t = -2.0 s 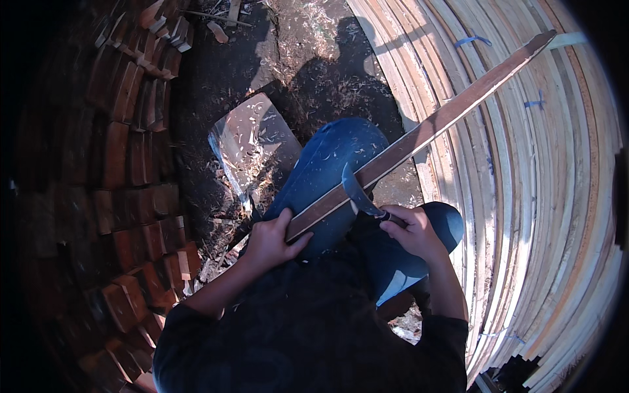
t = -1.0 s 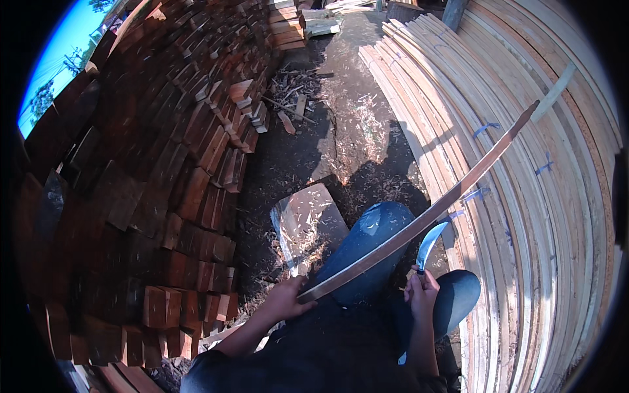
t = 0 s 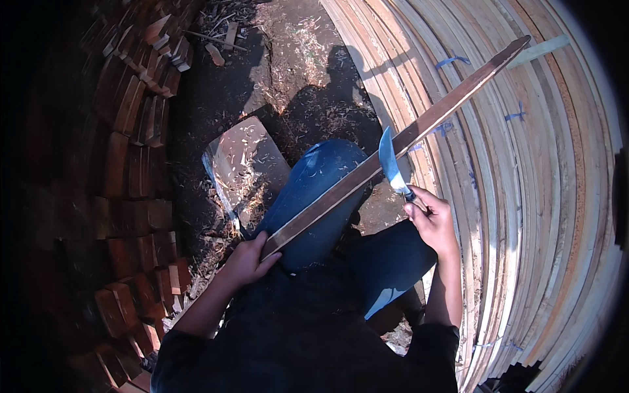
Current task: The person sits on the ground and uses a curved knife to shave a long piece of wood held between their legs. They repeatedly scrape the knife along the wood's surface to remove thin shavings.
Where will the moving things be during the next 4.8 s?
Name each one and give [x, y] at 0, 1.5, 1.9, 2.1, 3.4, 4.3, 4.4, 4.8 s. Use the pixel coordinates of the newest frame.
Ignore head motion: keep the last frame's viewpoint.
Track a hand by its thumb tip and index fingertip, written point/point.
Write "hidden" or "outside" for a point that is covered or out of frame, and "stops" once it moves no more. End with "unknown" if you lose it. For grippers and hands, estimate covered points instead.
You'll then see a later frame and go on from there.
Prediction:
long brown wooden slat: [405, 139] [400, 167] [400, 164] [400, 165] [396, 165] stops
curved knife: [397, 180] [379, 201] [434, 171] [391, 199] [355, 225] [412, 194] [351, 225] [383, 205]
right hand: [410, 203]/[412, 184] [407, 219]/[406, 197] [424, 211]/[429, 192] [410, 219]/[416, 199] [384, 233]/[378, 229] [397, 230]/[408, 209] [374, 246]/[376, 223] [391, 234]/[398, 211]

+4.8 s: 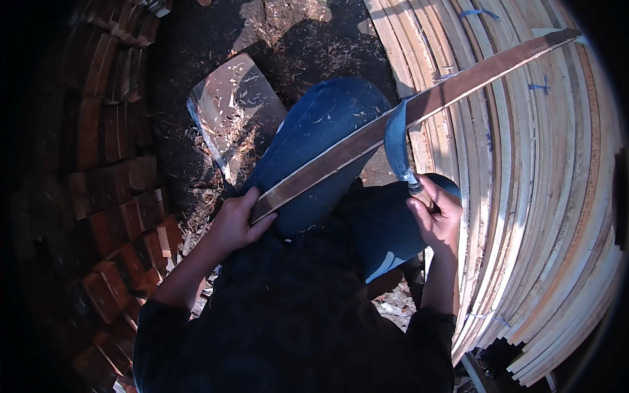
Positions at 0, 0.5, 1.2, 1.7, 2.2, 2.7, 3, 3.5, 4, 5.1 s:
long brown wooden slat: [415, 109] [412, 109] [410, 114] [410, 107] [421, 99] [428, 84] [414, 82] [411, 87] [397, 89] [404, 82]
curved knife: [400, 161] [391, 152] [361, 172] [457, 148] [425, 176] [376, 152] [380, 143] [519, 147] [408, 127] [427, 115]
right hand: [407, 198]/[417, 171] [406, 191]/[412, 165] [396, 196]/[398, 173] [432, 179]/[441, 159] [408, 197]/[416, 186] [380, 176]/[390, 170] [386, 162]/[401, 156] [507, 155]/[500, 158] [417, 149]/[433, 151] [436, 139]/[453, 147]

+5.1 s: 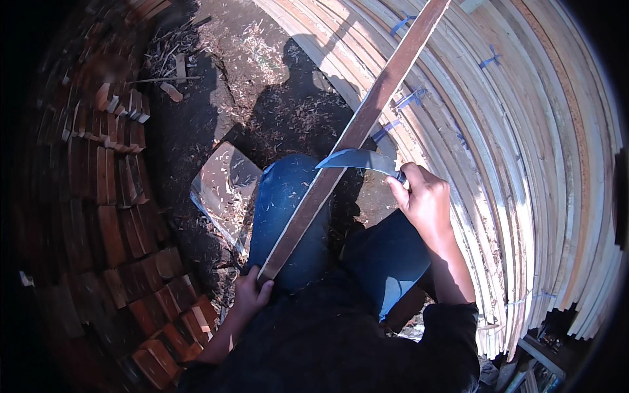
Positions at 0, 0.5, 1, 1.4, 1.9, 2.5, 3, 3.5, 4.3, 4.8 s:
long brown wooden slat: [357, 131] [370, 127] [362, 114] [370, 123] [371, 117] [368, 108] [372, 124] [343, 122] [345, 138] [337, 127]
curved knife: [374, 161] [507, 101] [388, 132] [505, 81] [415, 108] [473, 49] [472, 122] [373, 166] [366, 172] [364, 156]
left hand: [274, 281]/[263, 275] [274, 281]/[264, 273] [271, 281]/[262, 277] [274, 282]/[263, 273] [274, 282]/[261, 278] [273, 284]/[262, 278] [255, 301]/[247, 295] [266, 267]/[237, 230] [289, 253]/[279, 253] [280, 239]/[278, 257]
right hand: [388, 178]/[406, 177] [493, 118]/[490, 133] [400, 151]/[424, 155] [502, 99]/[503, 118] [428, 131]/[448, 141] [488, 74]/[494, 94] [466, 135]/[460, 159] [383, 185]/[397, 187] [378, 193]/[400, 193] [381, 172]/[408, 173]

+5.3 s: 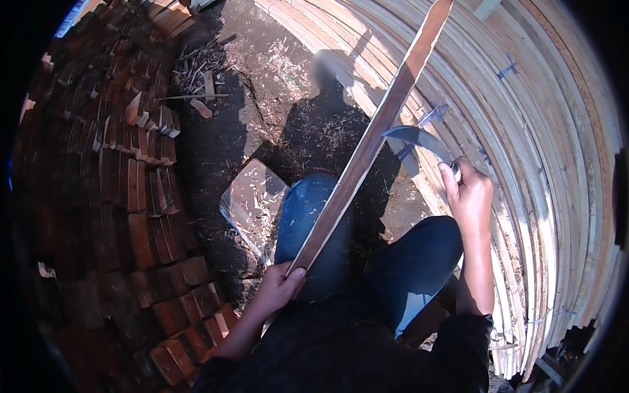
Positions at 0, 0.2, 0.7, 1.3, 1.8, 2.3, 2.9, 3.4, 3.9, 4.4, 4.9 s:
long brown wooden slat: [367, 151] [369, 162] [363, 163] [372, 155] [376, 154] [376, 148] [376, 155] [371, 158] [373, 163] [371, 156] [366, 160]
curved knife: [430, 142] [366, 193] [377, 189] [390, 171] [389, 171] [534, 125] [487, 109] [374, 192] [420, 145] [383, 174] [403, 143]
right hand: [441, 165]/[457, 173] [383, 208]/[406, 207] [392, 201]/[419, 203] [404, 184]/[429, 185] [395, 190]/[423, 192] [521, 145]/[521, 161] [486, 137]/[493, 156] [388, 208]/[415, 212] [433, 165]/[452, 177] [396, 190]/[423, 197] [425, 147]/[447, 152]

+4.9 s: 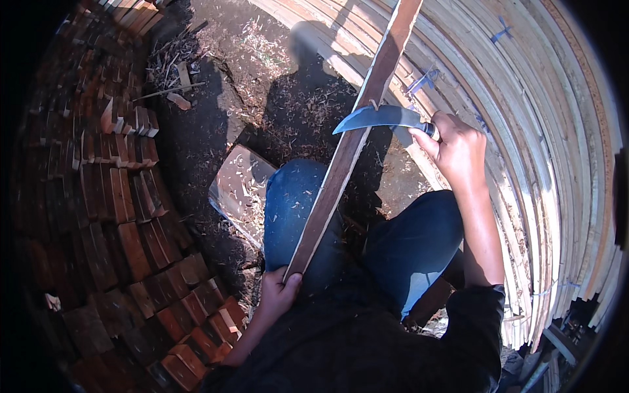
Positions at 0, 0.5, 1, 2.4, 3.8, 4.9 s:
long brown wooden slat: [355, 136] [365, 120] [339, 121] [353, 126] [329, 136] [349, 129]
curved knife: [395, 116] [395, 140] [377, 129] [389, 146] [383, 114] [406, 97]
left hand: [297, 273]/[295, 286] [295, 277]/[292, 291] [288, 284]/[287, 296] [284, 293]/[281, 302] stops
right hand: [422, 120]/[446, 124] [415, 157]/[441, 163] [396, 139]/[426, 140] [414, 158]/[439, 168] [401, 128]/[432, 133] [420, 115]/[452, 125]

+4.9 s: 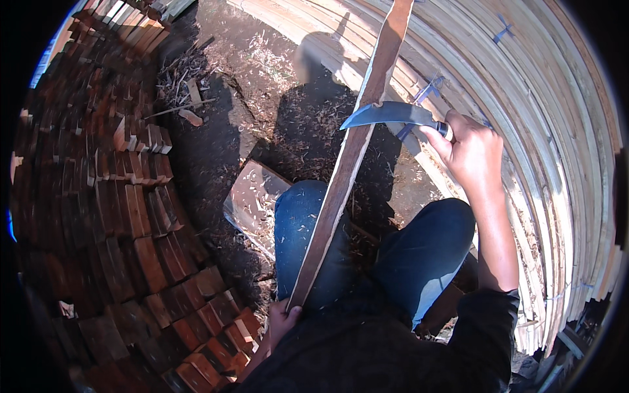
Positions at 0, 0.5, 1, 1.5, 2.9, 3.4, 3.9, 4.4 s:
long brown wooden slat: [355, 144] [369, 141] [353, 145] [330, 186] [348, 166] [348, 166] [353, 170] [353, 173]
curved knife: [405, 113] [507, 61] [419, 164] [385, 202] [505, 105] [480, 94] [352, 226] [353, 229]
left hand: [299, 307]/[297, 312] [303, 304]/[303, 303] [296, 305]/[296, 306] [300, 285]/[270, 255] [315, 279]/[300, 275] [316, 278]/[301, 275] stops
right hand: [420, 131]/[454, 137] [502, 87]/[512, 108] [420, 189]/[422, 209] [387, 226]/[393, 246] [499, 128]/[505, 148] [473, 118]/[484, 141] [370, 238]/[395, 238] [369, 232]/[399, 230]

